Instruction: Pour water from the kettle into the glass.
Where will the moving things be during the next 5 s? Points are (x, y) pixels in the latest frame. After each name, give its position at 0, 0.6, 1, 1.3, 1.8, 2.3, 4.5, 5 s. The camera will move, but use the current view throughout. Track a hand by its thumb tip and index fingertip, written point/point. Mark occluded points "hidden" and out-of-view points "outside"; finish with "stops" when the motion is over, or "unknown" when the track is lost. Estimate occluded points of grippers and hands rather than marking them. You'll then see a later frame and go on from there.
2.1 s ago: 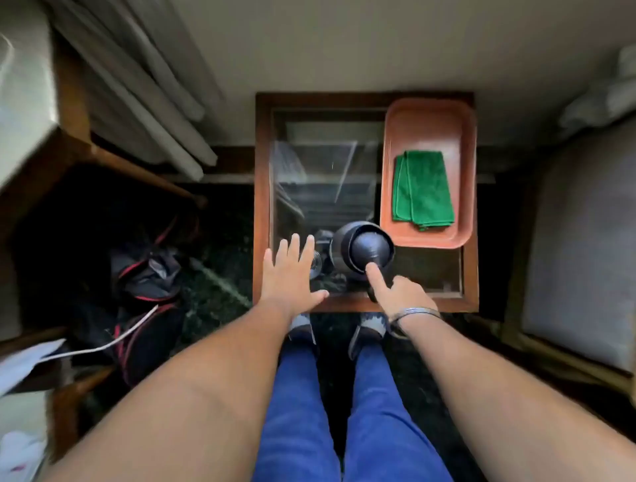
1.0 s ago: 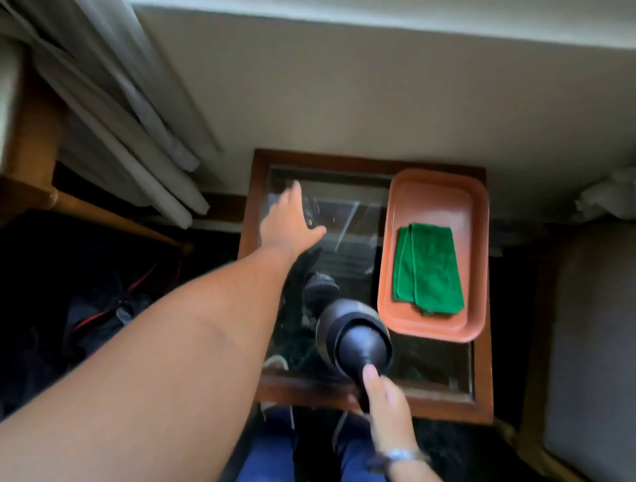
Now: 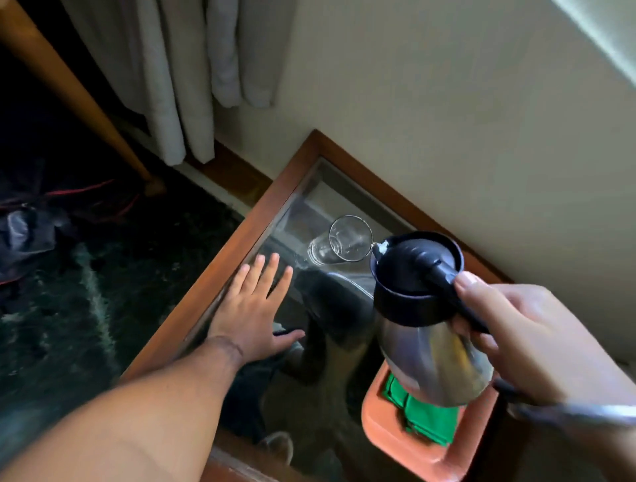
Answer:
steel kettle with black lid: (425, 318) (451, 281) (456, 269) (465, 273) (468, 275) (476, 273) hidden hidden
right hand: (451, 270)/(457, 336) (410, 225)/(456, 264) (392, 214)/(442, 249) (392, 215)/(438, 247) (388, 215)/(433, 237) (389, 215)/(427, 233) unknown

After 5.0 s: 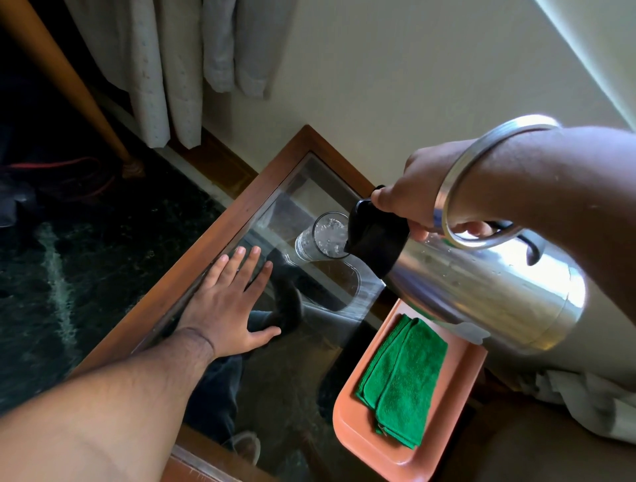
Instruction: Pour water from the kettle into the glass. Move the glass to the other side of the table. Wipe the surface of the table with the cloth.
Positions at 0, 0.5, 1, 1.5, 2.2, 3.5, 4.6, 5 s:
steel kettle with black lid: hidden (447, 289) (338, 357) (302, 417) (287, 420) (293, 413) stops
clear drinking glass: (325, 238) (325, 238) (325, 238) (328, 240) (266, 327) (207, 389) stops
green cloth: (403, 380) (403, 380) (403, 380) (403, 380) (403, 380) (402, 371) (348, 253) (348, 227)
left hand: (278, 331)/(265, 260) (280, 331)/(267, 260) (279, 321)/(271, 256) (344, 285)/(350, 212) (265, 379)/(289, 314) (268, 294)/(278, 240) (242, 311)/(248, 240) (243, 311)/(246, 239)

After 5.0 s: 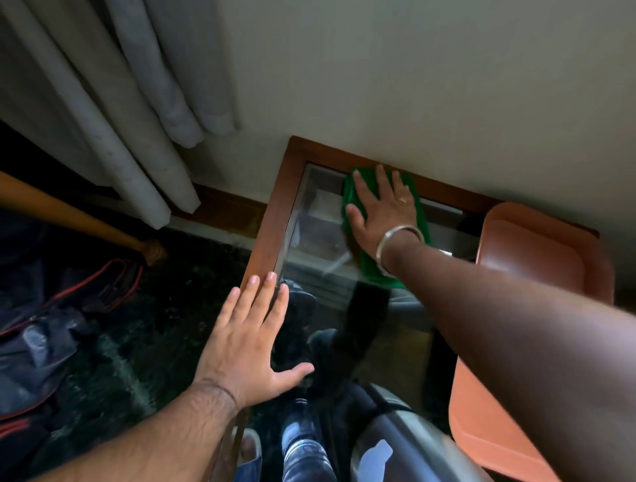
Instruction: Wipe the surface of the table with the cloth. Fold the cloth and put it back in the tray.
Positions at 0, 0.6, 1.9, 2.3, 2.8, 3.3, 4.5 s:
green cloth: (385, 227) (328, 242) (369, 283) (354, 257) (360, 294) (360, 323) (443, 322)
left hand: (309, 367)/(281, 286) (308, 369)/(279, 291) (307, 369)/(278, 291) (306, 366)/(277, 287) (306, 368)/(277, 290) (305, 367)/(278, 289) (414, 279)/(428, 263)
right hand: (350, 203)/(361, 170) (288, 246)/(285, 207) (326, 286)/(327, 239) (314, 256)/(321, 213) (325, 308)/(322, 248) (328, 353)/(303, 299) (452, 317)/(470, 320)

